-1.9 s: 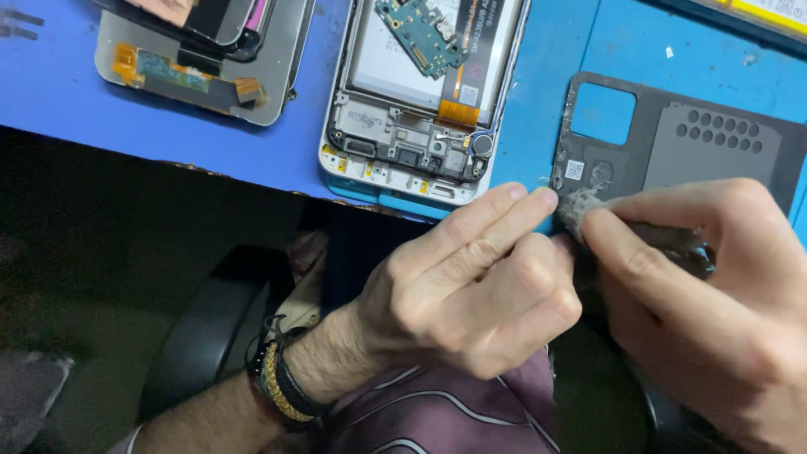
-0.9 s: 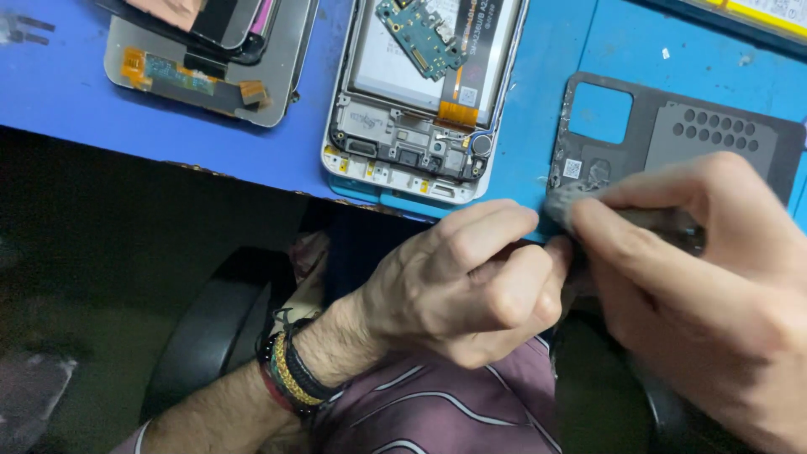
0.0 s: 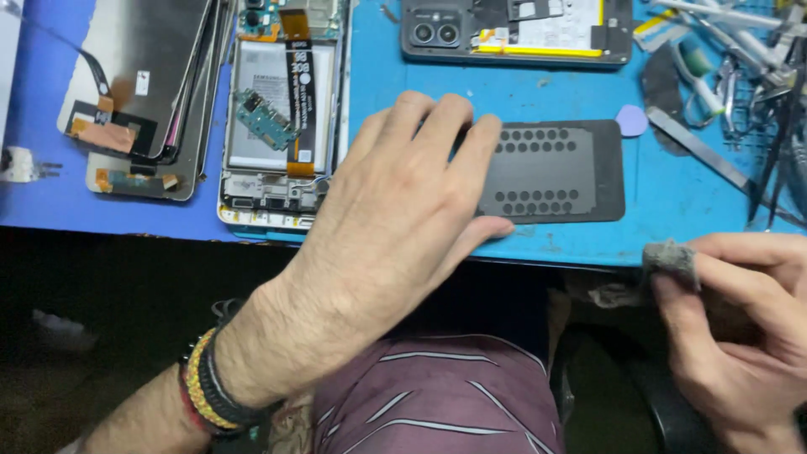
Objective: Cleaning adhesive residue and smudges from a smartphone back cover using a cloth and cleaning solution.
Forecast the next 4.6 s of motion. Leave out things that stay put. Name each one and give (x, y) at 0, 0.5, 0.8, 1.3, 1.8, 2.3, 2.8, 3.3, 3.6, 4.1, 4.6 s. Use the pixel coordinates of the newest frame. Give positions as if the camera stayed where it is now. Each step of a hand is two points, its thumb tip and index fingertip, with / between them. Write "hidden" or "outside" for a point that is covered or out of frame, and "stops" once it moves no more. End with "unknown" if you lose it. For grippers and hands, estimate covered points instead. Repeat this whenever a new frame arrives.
black phone back cover: (514, 174) (522, 162) (570, 179) (532, 213) (519, 213) (491, 194) (471, 199) (454, 210) stops
grey cleaning cloth: (668, 267) (657, 264) (654, 265) (652, 269) (657, 267) (670, 284) (720, 276) (629, 215) (595, 176) (581, 174) (580, 194)
left hand: (501, 223)/(489, 125) (503, 223)/(485, 121) (525, 201)/(554, 129) (546, 370)/(415, 196) (503, 266)/(592, 203) (572, 242)/(538, 102) (546, 247)/(527, 141) (543, 246)/(530, 154) (541, 238)/(527, 138) (544, 220)/(521, 137) (543, 225)/(527, 135)
right hand: (663, 277)/(678, 259) (654, 275)/(677, 261) (650, 274)/(672, 258) (643, 275)/(668, 266) (649, 276)/(673, 264) (656, 293)/(680, 276) (702, 283)/(710, 266) (632, 245)/(623, 216) (606, 191)/(594, 170) (604, 213)/(583, 179) (599, 214)/(580, 187)

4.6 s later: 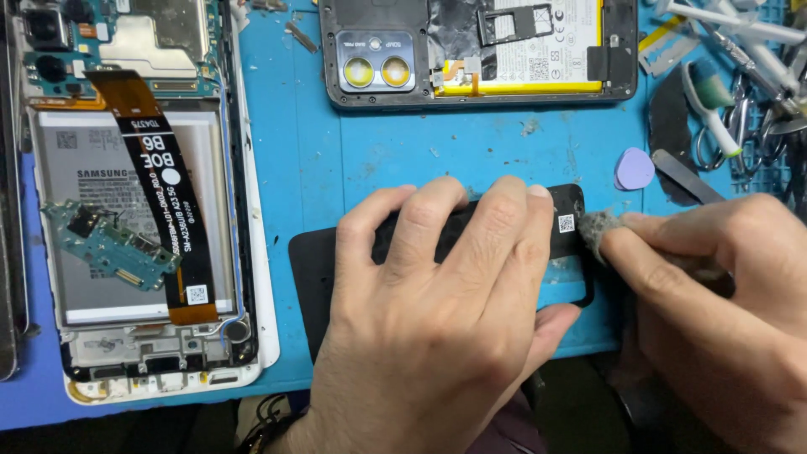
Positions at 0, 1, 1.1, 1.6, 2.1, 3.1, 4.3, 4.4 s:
black phone back cover: (444, 270) (450, 265) (451, 266) (452, 267) (460, 269) (465, 268) (458, 272) (457, 268)
grey cleaning cloth: (603, 236) (598, 198) (602, 213) (595, 195) (614, 230) (618, 215) (618, 261) (611, 216)
left hand: (563, 299)/(541, 186) (571, 301)/(547, 187) (571, 302)/(547, 186) (567, 302)/(548, 187) (580, 308)/(557, 193) (585, 310)/(562, 195) (580, 306)/(558, 187) (580, 304)/(557, 189)
right hand: (627, 260)/(605, 231) (633, 269)/(595, 212) (629, 276)/(594, 219) (627, 270)/(593, 211) (620, 276)/(607, 232) (631, 247)/(609, 204) (636, 300)/(614, 255) (629, 265)/(609, 230)

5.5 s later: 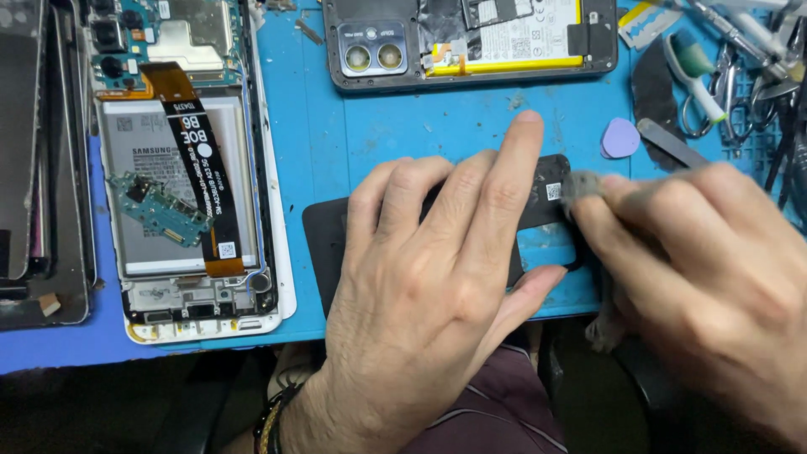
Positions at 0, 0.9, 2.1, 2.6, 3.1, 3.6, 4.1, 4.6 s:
grey cleaning cloth: (583, 193) (589, 237) (585, 188) (583, 185) (589, 189) (583, 189) (583, 193) (583, 204)
left hand: (558, 269)/(532, 120) (557, 275)/(539, 138) stops
right hand: (609, 245)/(576, 199) (615, 294)/(585, 235) (620, 265)/(581, 200) (622, 258)/(582, 202) (623, 260)/(585, 209) (618, 265)/(578, 210) (618, 264)/(579, 214) (614, 277)/(578, 221)

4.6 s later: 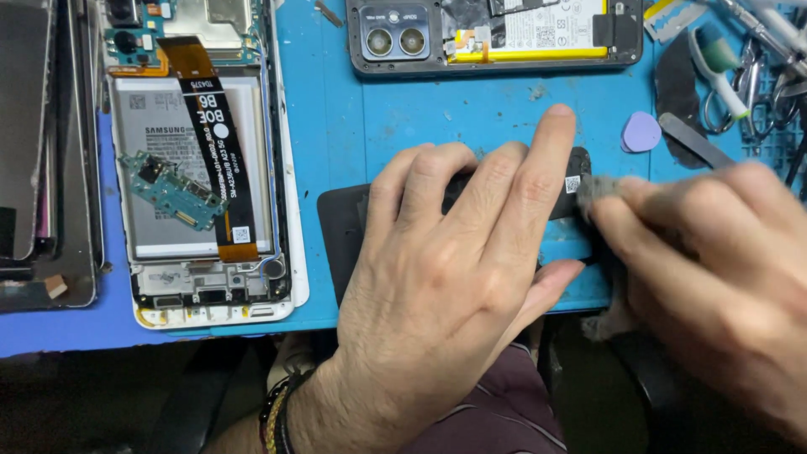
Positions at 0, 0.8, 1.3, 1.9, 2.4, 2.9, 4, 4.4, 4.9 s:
grey cleaning cloth: (598, 195) (609, 205) (605, 209) (600, 173) (595, 164) (603, 157) (598, 158) (608, 194) (606, 193)
right hand: (626, 269)/(593, 212) (635, 258)/(599, 213) (635, 266)/(599, 208) (635, 246)/(598, 190) (641, 237)/(598, 182) (637, 229)/(598, 172) (625, 209)/(592, 160) (631, 247)/(594, 187) (622, 238)/(595, 184)

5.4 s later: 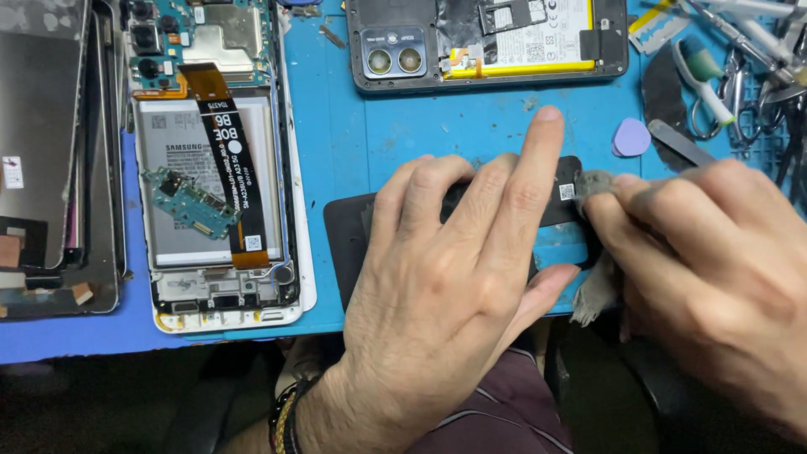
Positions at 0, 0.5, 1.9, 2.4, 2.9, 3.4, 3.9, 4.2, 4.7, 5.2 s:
black phone back cover: (459, 233) (459, 234) (472, 237) (472, 219) (452, 206) (463, 204) (455, 202) stops
grey cleaning cloth: (595, 192) (589, 196) (682, 255) (651, 248) (602, 197) (599, 218) (643, 217) (613, 203) (604, 181) (593, 159)
left hand: (567, 268)/(552, 118) (566, 271)/(553, 118) (577, 271)/(554, 122) (568, 236)/(553, 102) (562, 249)/(526, 98) (560, 240)/(514, 129) (556, 199)/(536, 119) (554, 224)/(534, 109) (560, 223)/(524, 96) (557, 220)/(526, 97)
right hand: (622, 231)/(589, 181) (614, 242)/(579, 193) (701, 305)/(694, 264) (679, 290)/(655, 255) (633, 244)/(598, 196) (629, 284)/(591, 227) (661, 240)/(644, 219) (647, 252)/(604, 202) (630, 226)/(590, 183) (621, 209)/(586, 170)

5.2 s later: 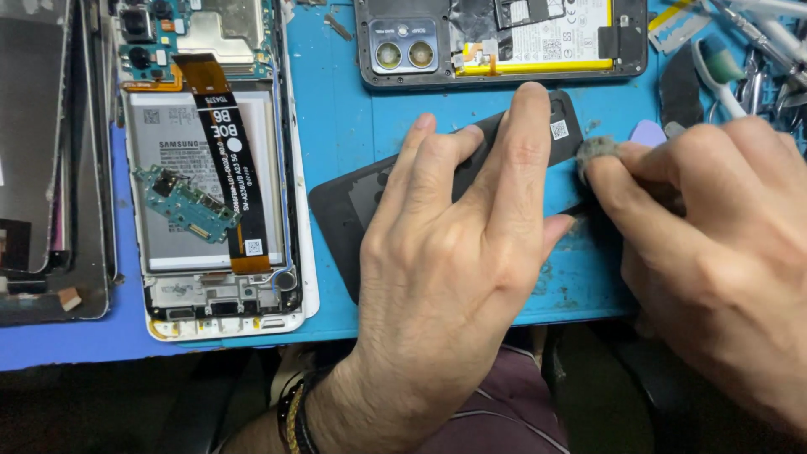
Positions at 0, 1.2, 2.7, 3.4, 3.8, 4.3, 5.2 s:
black phone back cover: (454, 197) (463, 196) (466, 203) (469, 203) (472, 202) (474, 201) (487, 206)
grey cleaning cloth: (599, 156) (616, 185) (617, 172) (625, 205) (620, 188) (619, 188) (686, 224)
left hand: (563, 220)/(537, 89) (561, 217)/(546, 78) (541, 236)/(520, 93) (546, 240)/(522, 92) (548, 238)/(521, 88) (556, 237)/(526, 80) (571, 216)/(642, 93)
right hand: (627, 208)/(592, 168) (633, 232)/(603, 195) (648, 241)/(607, 182) (664, 270)/(622, 210) (641, 267)/(607, 186) (649, 247)/(616, 197) (701, 248)/(688, 219)

